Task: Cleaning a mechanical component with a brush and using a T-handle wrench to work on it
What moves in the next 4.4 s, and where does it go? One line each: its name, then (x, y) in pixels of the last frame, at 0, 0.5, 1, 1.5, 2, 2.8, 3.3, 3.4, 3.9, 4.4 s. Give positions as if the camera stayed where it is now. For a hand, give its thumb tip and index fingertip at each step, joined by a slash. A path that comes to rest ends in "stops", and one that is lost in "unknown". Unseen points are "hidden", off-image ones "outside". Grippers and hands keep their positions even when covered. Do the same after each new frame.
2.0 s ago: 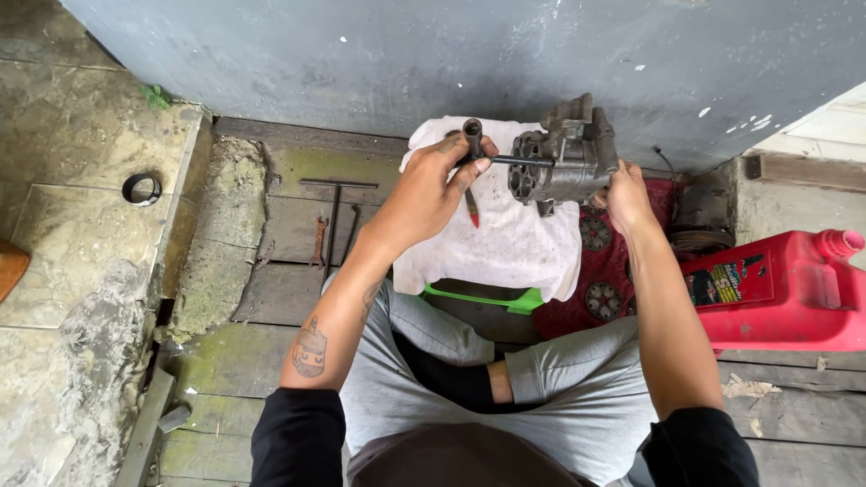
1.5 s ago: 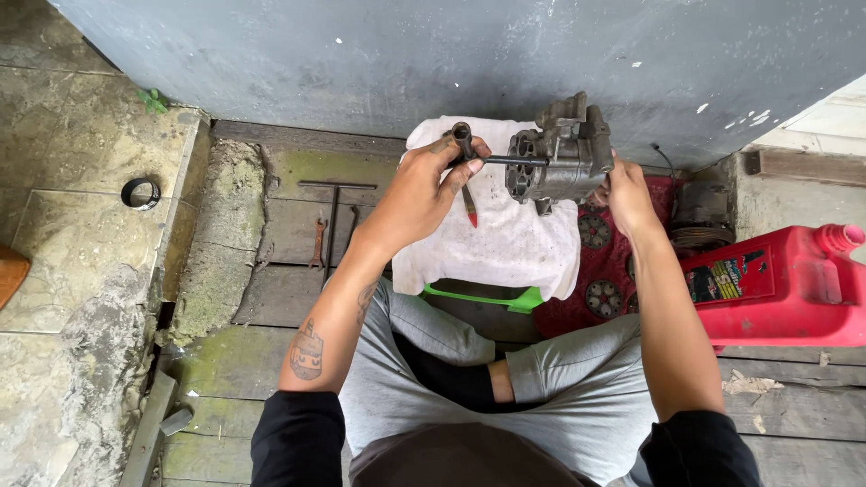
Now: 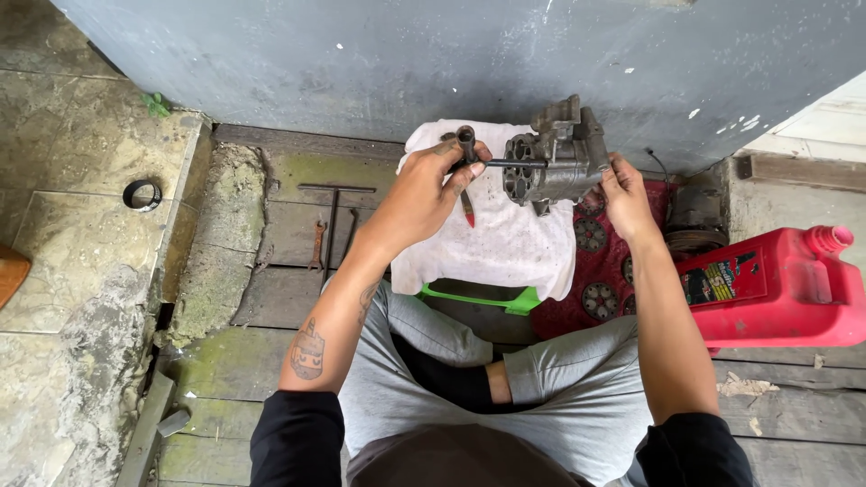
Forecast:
black Y-shaped socket wrench: (470, 161) (464, 160) (465, 158) (464, 158) (459, 158) (498, 166) (513, 171) (514, 164) (509, 160) (513, 158)
left hand: (476, 169)/(486, 162) (473, 169)/(481, 164) (474, 167)/(483, 161) (474, 167)/(482, 160) (469, 166)/(478, 161) (496, 152)/(512, 150) (500, 183)/(514, 156) (499, 176)/(512, 151) (504, 171)/(440, 102) (501, 163)/(474, 134)
right hand: (601, 155)/(589, 170) (605, 160)/(593, 168) (598, 163)/(585, 170) (600, 160)/(586, 167) (599, 172)/(604, 114) (592, 148)/(599, 109) (598, 143)/(603, 108) (599, 144)/(603, 108) (603, 142)/(608, 105) (604, 141)/(610, 106)

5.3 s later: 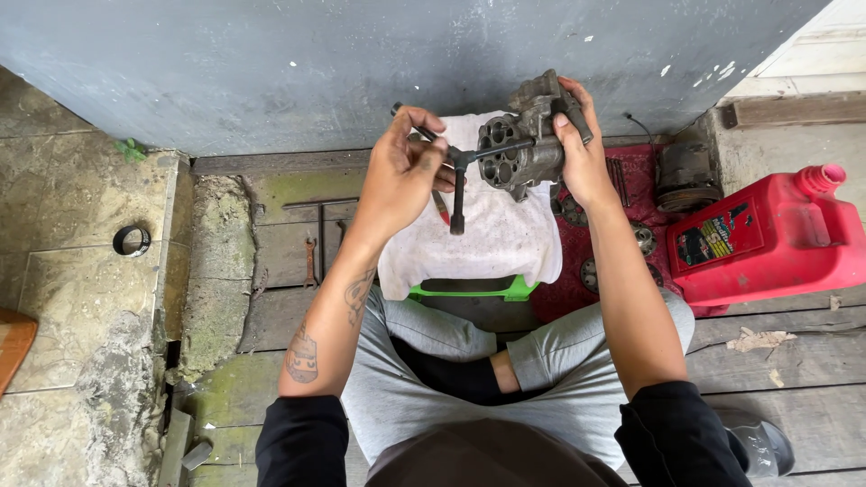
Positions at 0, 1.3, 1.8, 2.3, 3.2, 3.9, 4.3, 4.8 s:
black Y-shaped socket wrench: (459, 158) (456, 154) (452, 151) (474, 138) (451, 143) (443, 158) (432, 151) (440, 158)
left hand: (439, 147)/(439, 128) (460, 166)/(455, 171) (462, 158)/(426, 118) (463, 155)/(414, 99) (463, 149)/(409, 118) (437, 181)/(456, 142) (446, 155)/(397, 116) (441, 200)/(447, 146)
right hand: (556, 118)/(559, 81) (554, 121)/(557, 84) (553, 121)/(558, 83) (563, 118)/(565, 84) (549, 121)/(554, 82) (542, 122)/(549, 84) stops

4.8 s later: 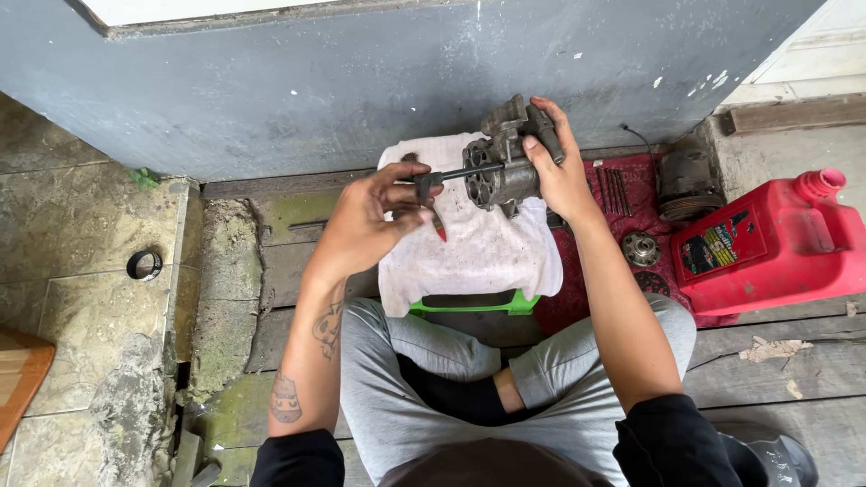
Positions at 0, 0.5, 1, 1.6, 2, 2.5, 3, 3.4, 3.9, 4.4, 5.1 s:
left hand: (428, 221)/(432, 169) (423, 177)/(382, 158) (426, 200)/(429, 181) (409, 171)/(413, 196) (423, 223)/(411, 148) (427, 192)/(395, 152) (436, 210)/(430, 166) (429, 183)/(428, 175) (404, 169)/(420, 160) (421, 197)/(417, 155) (410, 179)/(403, 158)

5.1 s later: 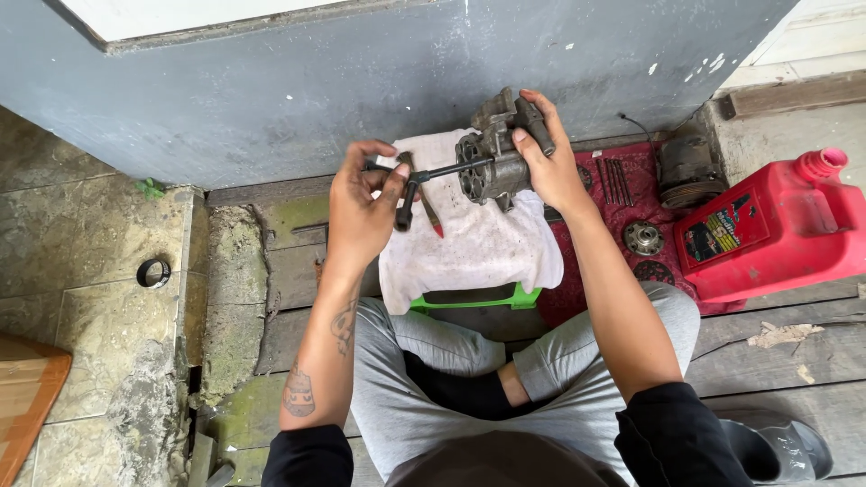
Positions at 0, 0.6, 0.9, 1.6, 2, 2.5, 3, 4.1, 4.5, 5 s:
black Y-shaped socket wrench: (413, 177) (408, 174) (411, 180) (410, 178) (417, 183) (384, 171) (399, 220) (448, 218) stops
left hand: (404, 175)/(397, 155) (402, 168)/(366, 143) (391, 184)/(408, 161) (409, 180)/(378, 165) (417, 202)/(414, 164) (388, 171)/(384, 161) (401, 233)/(410, 220) (477, 180)/(470, 155) (474, 176)/(467, 169) (413, 182)/(410, 179)

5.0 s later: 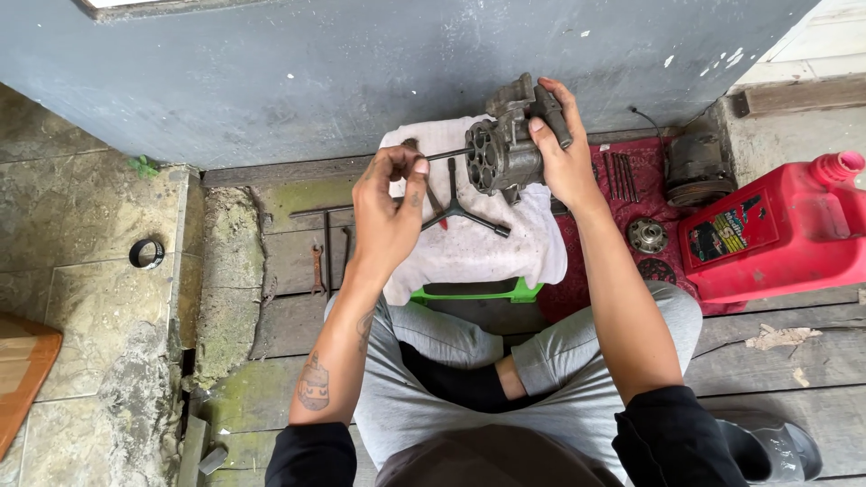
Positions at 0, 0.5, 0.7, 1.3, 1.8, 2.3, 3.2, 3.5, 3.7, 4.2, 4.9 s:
grey metal compressor body: (514, 142) (478, 156) (471, 157) (465, 161) (491, 144) (495, 144) (499, 141) (495, 142) (481, 149) (459, 157) (457, 155)
black Y-shaped socket wrench: (455, 208) (455, 208) (455, 208) (455, 208) (448, 208) (424, 222) (418, 204) stops
long dark bolt: (444, 154) (388, 218) (380, 220) (395, 217) (394, 208) (393, 201) (395, 191) (440, 207) (421, 184) (417, 176) (446, 176)
left hand: (423, 169)/(421, 165) (374, 235)/(372, 231) (365, 238)/(364, 233) (378, 228)/(380, 224) (431, 210)/(421, 204) (394, 212)/(375, 203) (400, 200)/(386, 189) (444, 234)/(432, 218) (429, 216)/(419, 201) (428, 211)/(426, 197) (447, 206)/(450, 198)
right hand: (532, 124)/(541, 83) (479, 144)/(486, 99) (472, 146)/(477, 101) (461, 150)/(476, 108) (501, 124)/(517, 93) (506, 123)/(519, 92) (509, 122)/(524, 91) (503, 123)/(519, 90) (482, 133)/(503, 96) (450, 147)/(473, 107) (486, 175)/(485, 155)

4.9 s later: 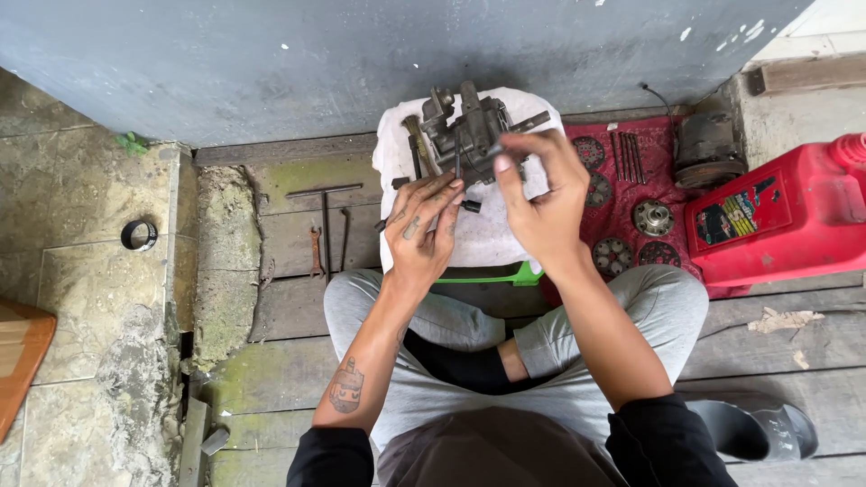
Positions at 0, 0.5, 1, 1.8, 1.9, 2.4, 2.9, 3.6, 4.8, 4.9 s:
long dark bolt: (457, 160) (497, 171) (643, 134) (570, 215) (569, 215) hidden hidden (642, 173) hidden hidden
left hand: (459, 193)/(462, 184) (464, 195)/(465, 180) (435, 176)/(425, 153) (411, 168)/(397, 151) (408, 166)/(395, 149) (411, 164)/(399, 147) (408, 163)/(397, 149) (393, 163)/(378, 150) (384, 170)/(366, 158) (386, 166)/(369, 151)
right hand: (502, 160)/(500, 137) (500, 177)/(501, 171) (641, 145)/(646, 132) (572, 215)/(579, 191) (570, 212)/(576, 190) (565, 213)/(574, 201) (579, 213)/(598, 211) (645, 180)/(649, 174) (603, 183)/(612, 175) (607, 173)/(615, 169)

